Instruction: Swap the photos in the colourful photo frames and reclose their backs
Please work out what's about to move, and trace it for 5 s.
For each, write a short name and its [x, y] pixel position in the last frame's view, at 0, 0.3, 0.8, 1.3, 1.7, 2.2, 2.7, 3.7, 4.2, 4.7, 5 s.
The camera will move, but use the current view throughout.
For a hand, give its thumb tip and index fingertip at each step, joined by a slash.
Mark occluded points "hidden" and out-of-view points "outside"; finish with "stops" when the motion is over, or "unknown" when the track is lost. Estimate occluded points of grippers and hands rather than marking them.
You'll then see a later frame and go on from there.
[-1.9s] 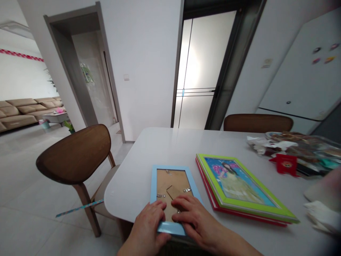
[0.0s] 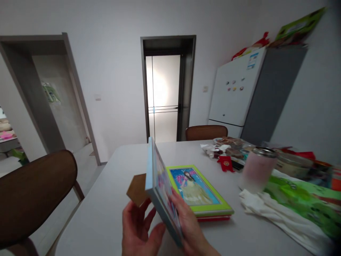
light blue photo frame: [163, 191] [191, 180] [194, 188] [147, 170] [142, 167] [134, 170] [134, 170] [146, 204] [155, 237] stops
lime green photo frame: [195, 188] [195, 188] [203, 217] [149, 187] [145, 185] hidden hidden [141, 171] stops
red photo frame: [208, 218] [208, 218] [206, 220] [151, 191] [147, 189] hidden hidden [132, 193] stops
brown backing board with stand: [145, 190] hidden hidden hidden hidden hidden hidden hidden [155, 236] [156, 235] [153, 234]
pink photo of man in white: [166, 188] [191, 178] [193, 185] [146, 168] [141, 166] [134, 169] [134, 169] [148, 202] hidden hidden hidden
left hand: [159, 220]/[144, 198] [179, 201]/[168, 184] [187, 220]/[177, 195] [136, 196]/[132, 181] [129, 194]/[126, 180] [148, 181]/[134, 154] [121, 171]/[136, 190] [144, 213]/[144, 201] outside [134, 245]/[132, 220] [132, 245]/[132, 219]
right hand: [178, 189]/[169, 182] [204, 176]/[200, 168] [214, 189]/[209, 186] [160, 174]/[157, 171] [166, 170]/[165, 167] [148, 179]/[151, 152] [150, 168]/[146, 192] [158, 201]/[157, 185] [172, 220]/[167, 201] [172, 221]/[166, 212] [169, 216]/[164, 210]

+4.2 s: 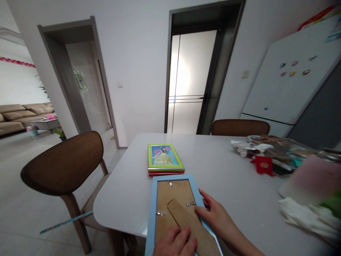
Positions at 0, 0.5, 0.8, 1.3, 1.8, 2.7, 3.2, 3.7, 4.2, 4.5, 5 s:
light blue photo frame: [178, 217] [179, 218] [178, 217] [175, 216] [174, 216] [176, 216] [179, 221] [182, 214] [189, 215] stops
brown backing board with stand: [178, 215] [178, 216] [175, 214] [175, 214] [175, 214] [175, 213] [171, 205] [135, 212] [127, 207] stops
pink photo of man in white: hidden hidden hidden hidden hidden hidden hidden [181, 211] [187, 210] [181, 202] [151, 205]
left hand: [190, 249]/[197, 240] [156, 218]/[154, 198] [154, 217]/[154, 197] [153, 216]/[153, 198] [152, 219]/[153, 198] [154, 217]/[153, 197] [157, 206]/[156, 197] [120, 205]/[119, 203] [147, 213]/[143, 194] [193, 237]/[196, 205] [134, 221]/[133, 210]
right hand: [196, 206]/[190, 189] [193, 207]/[187, 198] [190, 202]/[184, 196] [157, 209]/[156, 210] [166, 188]/[165, 188] [179, 234]/[173, 218] [179, 215]/[172, 199] [197, 205]/[193, 190] [203, 200]/[202, 183] [198, 197]/[199, 179] [204, 201]/[202, 188]

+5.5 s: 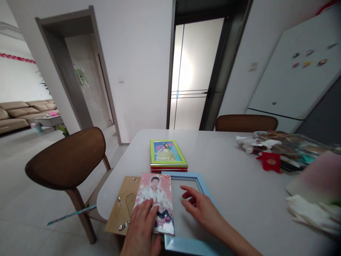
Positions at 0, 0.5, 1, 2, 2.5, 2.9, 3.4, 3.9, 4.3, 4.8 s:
brown backing board with stand: [128, 204] [128, 204] [128, 204] [128, 204] [128, 204] [135, 204] [153, 201] [187, 203] stops
pink photo of man in white: [155, 203] [155, 185] [192, 208] [189, 206] [188, 204] [188, 204] [188, 204] hidden hidden hidden
left hand: [152, 235]/[158, 208] [151, 199]/[153, 188] [174, 235]/[174, 210] [176, 233]/[184, 219] [190, 247]/[188, 220] [122, 236]/[128, 206] [142, 227]/[142, 204] [185, 232]/[182, 213] [186, 253]/[180, 226] [182, 255]/[178, 233]
right hand: [184, 199]/[180, 186] [178, 187]/[177, 177] [201, 192]/[197, 178] [195, 196]/[191, 184] [197, 207]/[190, 193] [170, 217]/[165, 202] [170, 233]/[159, 207] [213, 231]/[198, 214] [202, 203]/[195, 197] [202, 197]/[197, 200]

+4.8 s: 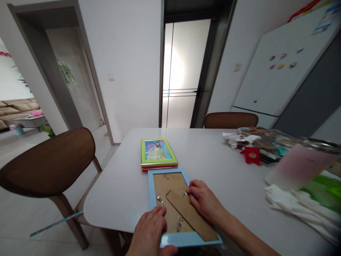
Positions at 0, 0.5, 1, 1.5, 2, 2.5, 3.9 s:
light blue photo frame: [178, 206] [174, 205] [174, 206] [173, 206] [175, 205] [178, 207] [184, 210]
brown backing board with stand: [177, 202] [177, 202] [177, 202] [177, 202] [177, 202] [177, 203] [182, 207]
left hand: [171, 254]/[167, 232] [168, 255]/[167, 234] [170, 254]/[167, 236] [172, 255]/[167, 237] outside/[167, 237] [177, 250]/[170, 233] unknown
right hand: [190, 194]/[186, 197] [184, 234]/[174, 234] [167, 208]/[160, 206] [163, 204]/[157, 207] [165, 174]/[166, 177] [179, 171]/[178, 173] [182, 176]/[180, 179]

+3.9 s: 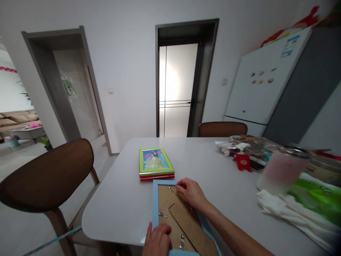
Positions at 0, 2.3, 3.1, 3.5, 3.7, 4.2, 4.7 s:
light blue photo frame: [181, 218] hidden hidden [191, 213] [197, 200] [217, 186] [211, 193]
brown backing board with stand: [180, 215] [180, 217] [180, 217] [189, 209] [193, 194] hidden hidden
pink photo of man in white: hidden hidden hidden hidden hidden [217, 185] [211, 192]
right hand: [179, 185]/[177, 188] [171, 185]/[171, 187] [175, 188]/[175, 189] [199, 182]/[196, 183] [196, 198]/[188, 203] [230, 185]/[228, 176] [225, 187]/[222, 181]

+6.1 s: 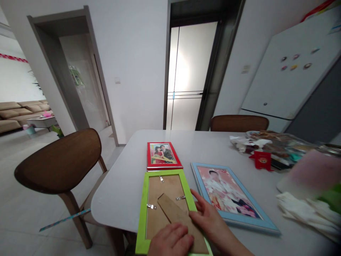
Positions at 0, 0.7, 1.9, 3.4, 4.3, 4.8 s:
brown backing board with stand: [169, 210] [169, 210] [169, 210] [168, 208] [118, 210] [114, 211]
photo of woman in gown: [163, 152] [163, 152] [163, 152] [163, 152] [163, 152] [173, 203]
left hand: outside/[192, 232] [146, 215]/[147, 196] [146, 216]/[146, 196] [148, 207]/[146, 195] [105, 200]/[102, 194] [197, 244]/[184, 200]
right hand: [189, 211]/[187, 187] [183, 198]/[178, 198] [153, 205]/[153, 201] [177, 214]/[168, 202] [191, 199]/[185, 181] [183, 192]/[185, 172]

